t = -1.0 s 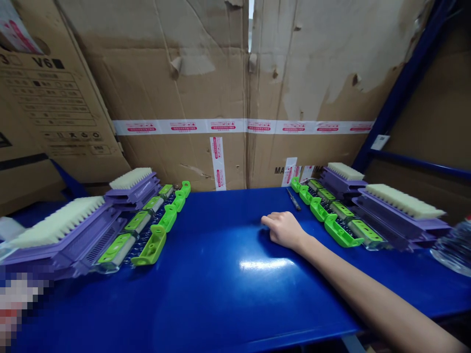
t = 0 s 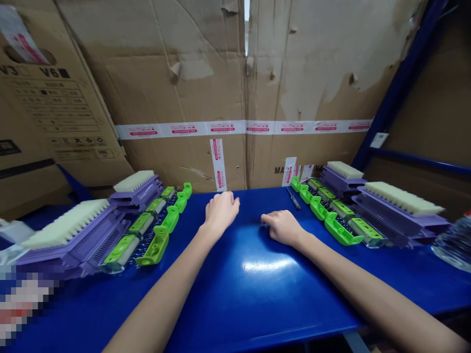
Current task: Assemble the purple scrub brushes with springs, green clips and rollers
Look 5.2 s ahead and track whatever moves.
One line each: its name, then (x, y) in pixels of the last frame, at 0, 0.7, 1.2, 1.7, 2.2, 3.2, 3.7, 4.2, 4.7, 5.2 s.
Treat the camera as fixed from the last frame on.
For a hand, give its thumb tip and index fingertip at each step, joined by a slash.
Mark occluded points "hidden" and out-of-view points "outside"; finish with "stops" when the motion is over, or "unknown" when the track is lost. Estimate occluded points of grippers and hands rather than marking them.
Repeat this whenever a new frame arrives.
purple scrub brush with white bristles: (344, 173) (344, 173) (344, 173) (344, 173) (311, 181) (247, 197) (253, 197) (236, 211) (237, 202) (242, 202)
left hand: (237, 200)/(232, 207) (219, 196)/(216, 202) (218, 197)/(215, 200) (219, 197)/(215, 201) (218, 197)/(215, 200) (218, 197)/(215, 201) (219, 195)/(216, 197) (212, 185)/(211, 191) (238, 200)/(232, 187) (247, 205)/(242, 191)
right hand: (271, 226)/(263, 226) (268, 221)/(259, 221) (287, 185)/(284, 182) (326, 169)/(343, 163) unknown

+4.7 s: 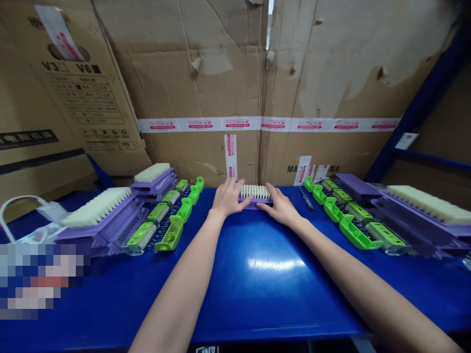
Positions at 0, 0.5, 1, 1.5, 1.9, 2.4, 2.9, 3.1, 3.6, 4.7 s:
green plastic clip: (358, 233) (358, 233) (358, 233) (358, 233) (358, 233) (346, 228) (315, 236) (290, 223) (284, 211) (272, 196)
left hand: (250, 195)/(244, 183) (258, 201)/(254, 187) (257, 200)/(254, 187) (256, 201)/(251, 186) (254, 198)/(248, 185) (252, 196)/(246, 184) (252, 199)/(244, 183) (250, 198)/(240, 181) (256, 203)/(250, 183) (253, 202)/(247, 186)
right hand: (258, 203)/(265, 184) (263, 207)/(267, 182) (264, 208)/(266, 183) (271, 198)/(273, 174) (326, 197)/(327, 187) (343, 232)/(344, 224) (320, 238)/(306, 231) (297, 224)/(283, 219) (280, 213)/(282, 199) (272, 187)/(278, 184)

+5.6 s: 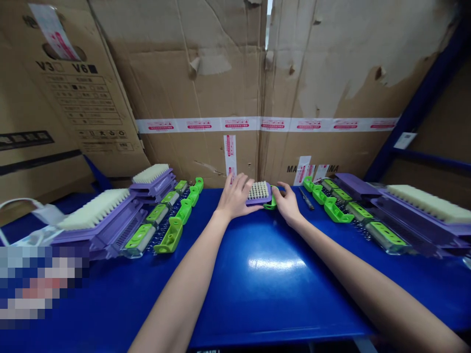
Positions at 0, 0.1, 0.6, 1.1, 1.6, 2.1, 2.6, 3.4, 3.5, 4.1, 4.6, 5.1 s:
green plastic clip: (271, 202) (270, 201) (270, 200) (268, 199) (266, 196) (266, 196) (266, 196) (265, 191) (265, 189) (264, 198) (263, 205) (261, 207)
left hand: (262, 207)/(254, 181) (262, 208)/(256, 181) (260, 209)/(255, 180) (257, 206)/(255, 184) (253, 204)/(258, 186) (256, 203)/(260, 185) (255, 203)/(262, 186) (256, 204)/(260, 186) (255, 204)/(259, 185) (258, 204)/(256, 184) (260, 207)/(250, 188) (257, 203)/(246, 186)
right hand: (272, 187)/(275, 183) (271, 187)/(273, 182) (268, 189)/(272, 183) (267, 190)/(271, 182) (266, 193)/(269, 180) (267, 193)/(269, 179) (263, 194)/(267, 178) (264, 193)/(267, 181) (263, 193)/(267, 180) (267, 190)/(271, 180) (270, 194)/(271, 186) (268, 197)/(268, 186)

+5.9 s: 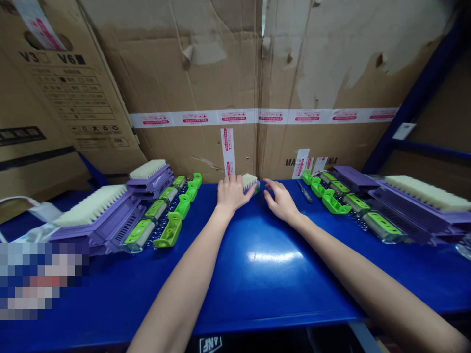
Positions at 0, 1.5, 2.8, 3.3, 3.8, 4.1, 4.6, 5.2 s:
right hand: (265, 191)/(262, 180) (267, 190)/(264, 178) (346, 197)/(338, 200) (343, 195)/(333, 194) (348, 191)/(337, 189) (355, 189)/(341, 185) (368, 180)/(353, 175) (385, 163)/(375, 156)

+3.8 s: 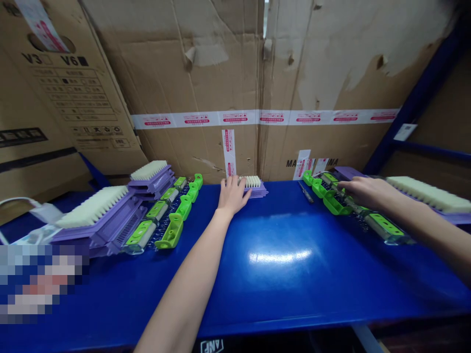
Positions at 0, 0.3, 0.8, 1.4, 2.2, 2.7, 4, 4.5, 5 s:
metal coil spring: hidden hidden hidden (374, 171) (279, 195) (263, 196) (267, 190) (265, 186) (265, 183)
metal coil spring: hidden hidden hidden (379, 159) (286, 175) (273, 185) (277, 190) (278, 185) (277, 183)
left hand: (250, 189)/(245, 180) (250, 189)/(245, 180) (250, 189)/(245, 180) (250, 189)/(245, 180) (264, 198)/(259, 177) (251, 190)/(256, 184) (256, 191)/(249, 183) (257, 192)/(252, 188) (255, 191)/(249, 189)
right hand: (350, 192)/(338, 190) (357, 190)/(343, 186) (370, 181)/(355, 176) (387, 164)/(378, 157) (294, 170)/(284, 164) (287, 180)/(277, 170) (284, 186)/(279, 193) (279, 188)/(286, 185) (279, 189)/(283, 185)

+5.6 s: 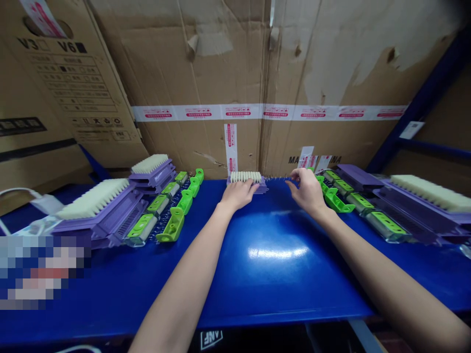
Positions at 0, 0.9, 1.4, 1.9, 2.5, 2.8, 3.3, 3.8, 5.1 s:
metal coil spring: (266, 178) (265, 187) (264, 191) (264, 191) (260, 190) (246, 182) (225, 169) (217, 164) (277, 193)
metal coil spring: (280, 177) (278, 183) (277, 184) (277, 186) (276, 182) (296, 164) (286, 181) (287, 175) (287, 186)
left hand: (257, 185)/(251, 185) (261, 189)/(259, 193) (261, 193)/(259, 200) (260, 192)/(257, 200) (254, 190)/(253, 198) (251, 185)/(253, 189) (226, 169)/(232, 168) (221, 172)/(218, 169) (244, 182)/(241, 174)
right hand: (289, 181)/(288, 177) (282, 185)/(281, 180) (282, 185)/(279, 183) (281, 185)/(280, 187) (284, 184)/(284, 185) (294, 171)/(299, 169) (284, 187)/(287, 179) (288, 190)/(291, 181) (293, 197)/(295, 193)

